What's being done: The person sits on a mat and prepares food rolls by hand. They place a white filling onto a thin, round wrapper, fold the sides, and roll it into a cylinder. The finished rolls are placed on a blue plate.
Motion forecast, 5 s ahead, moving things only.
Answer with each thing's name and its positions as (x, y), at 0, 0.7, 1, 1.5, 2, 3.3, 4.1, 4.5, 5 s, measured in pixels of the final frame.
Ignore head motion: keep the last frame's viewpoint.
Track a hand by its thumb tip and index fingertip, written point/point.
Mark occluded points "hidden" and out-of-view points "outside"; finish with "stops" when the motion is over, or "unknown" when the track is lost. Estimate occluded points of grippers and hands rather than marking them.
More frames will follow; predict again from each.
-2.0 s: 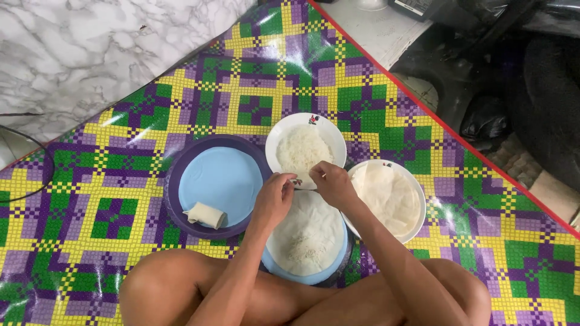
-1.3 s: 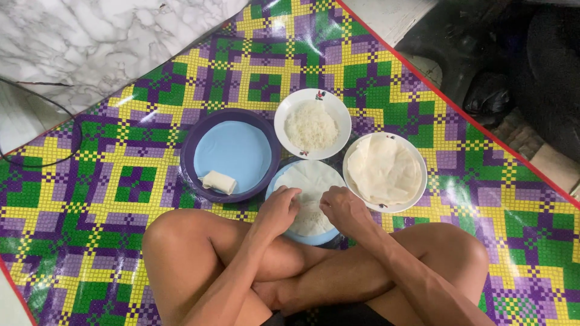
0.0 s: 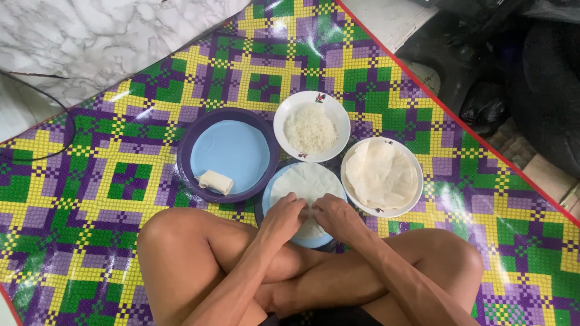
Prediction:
left hand: (302, 218)/(303, 208) (301, 220)/(300, 210) (298, 219)/(298, 205) (295, 221)/(298, 202) (299, 217)/(302, 208) (295, 215)/(299, 205) (297, 166)/(303, 163) (293, 156)/(299, 146) (297, 156)/(302, 147)
right hand: (319, 214)/(316, 209) (317, 213)/(312, 204) (326, 208)/(322, 198) (328, 217)/(323, 199) (331, 210)/(322, 202) (317, 213)/(316, 209) (324, 170)/(321, 166) (309, 153)/(317, 150) (318, 152)/(319, 154)

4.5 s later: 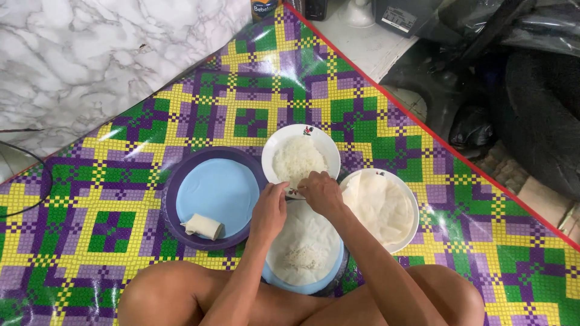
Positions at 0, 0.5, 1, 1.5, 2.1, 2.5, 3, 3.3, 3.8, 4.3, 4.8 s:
left hand: (282, 197)/(287, 186) (285, 198)/(290, 187) (296, 258)/(295, 238) (290, 267)/(293, 251) (288, 267)/(290, 249) (286, 262)/(288, 250) (295, 267)/(294, 250) (295, 267)/(296, 243) (291, 268)/(293, 242) (288, 265)/(291, 248) (289, 264)/(291, 254)
right hand: (299, 188)/(307, 184) (307, 191)/(308, 193) (314, 250)/(308, 250) (315, 254)/(313, 249) (307, 267)/(306, 252) (307, 266)/(302, 247) (310, 260)/(309, 250) (313, 265)/(310, 244) (308, 268)/(306, 243) (311, 260)/(306, 246) (314, 262)/(315, 261)

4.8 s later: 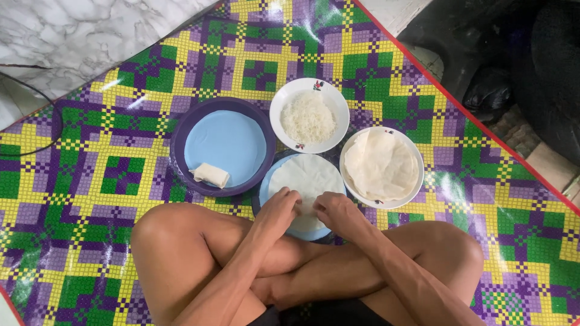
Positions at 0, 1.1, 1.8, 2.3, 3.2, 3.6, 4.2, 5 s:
left hand: (294, 212)/(296, 203) (293, 144)/(299, 139) (294, 187)/(302, 172) (296, 207)/(301, 197) (303, 207)/(299, 204) (295, 198)/(296, 199) (271, 191)/(265, 179) (294, 195)/(293, 193)
right hand: (319, 211)/(319, 211) (308, 141)/(317, 142) (312, 190)/(312, 192) (316, 211)/(313, 198) (318, 206)/(327, 210) (320, 201)/(324, 205) (339, 195)/(342, 179) (312, 191)/(303, 184)

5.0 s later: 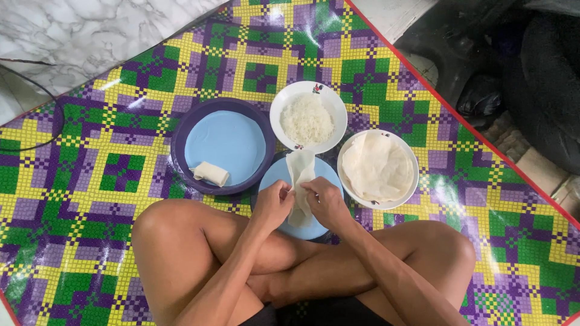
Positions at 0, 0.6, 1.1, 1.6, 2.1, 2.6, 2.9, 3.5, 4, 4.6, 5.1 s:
left hand: (293, 195)/(291, 192) (306, 198)/(300, 194) (297, 201)/(298, 186) (300, 201)/(298, 177) (300, 202)/(297, 181) (280, 215)/(288, 205) (281, 216)/(287, 212) (297, 217)/(293, 213) (297, 221)/(292, 212) (296, 209)/(297, 200) (290, 208)/(294, 196)
right hand: (310, 190)/(301, 184) (311, 180)/(301, 180) (307, 169)/(306, 167) (306, 165)/(309, 163) (317, 198)/(312, 194) (311, 229)/(301, 202) (311, 220)/(307, 216) (316, 211)/(311, 213) (310, 208)/(317, 214) (309, 201)/(308, 202) (316, 196)/(305, 184)

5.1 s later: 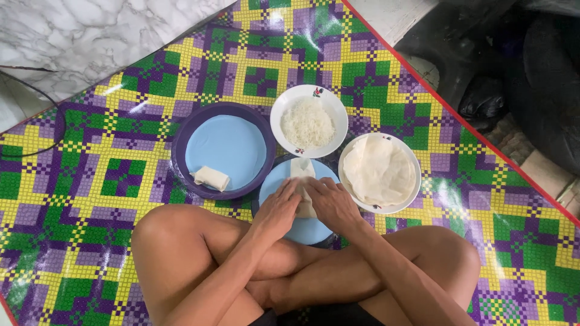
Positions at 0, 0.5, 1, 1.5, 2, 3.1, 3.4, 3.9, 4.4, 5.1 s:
left hand: (291, 213)/(296, 201) (296, 209)/(303, 190) (296, 212)/(301, 187) (295, 210)/(300, 188) (294, 211)/(294, 203) (297, 204)/(296, 190) (295, 199)/(295, 192) (295, 186)/(296, 187) (297, 198)/(296, 183) (291, 192)/(293, 183)
right hand: (318, 200)/(307, 189) (320, 187)/(308, 175) (313, 172)/(307, 168) (313, 213)/(316, 214) (312, 202)/(311, 203) (312, 196)/(307, 179) (312, 190)/(307, 184) (312, 194)/(308, 189) (316, 187)/(313, 182) (311, 189)/(310, 179)

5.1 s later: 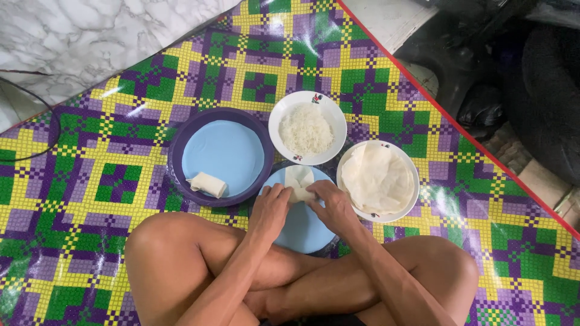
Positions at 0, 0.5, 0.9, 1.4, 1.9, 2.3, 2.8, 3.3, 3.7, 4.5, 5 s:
thin round white wrapper: (299, 187) (300, 186) (300, 186) (300, 185) (300, 187) (302, 184) (300, 186) (304, 190) (302, 189) (277, 187) (225, 171)
left hand: (287, 203)/(289, 193) (286, 191)/(286, 187) (289, 187)/(285, 178) (290, 183)/(288, 181) (291, 186)/(287, 184) (290, 183)/(287, 183) (295, 198)/(287, 173) (296, 202)/(296, 186) (293, 184)/(291, 174) (279, 195)/(277, 176) (220, 163)/(220, 154)
right hand: (307, 200)/(306, 190) (313, 194)/(311, 187) (315, 191)/(314, 181) (312, 194)/(313, 184) (313, 194)/(316, 188) (312, 188)/(315, 180) (310, 193)/(313, 182) (314, 201)/(309, 185) (314, 201)/(311, 180) (284, 188)/(285, 185) (231, 170)/(230, 165)

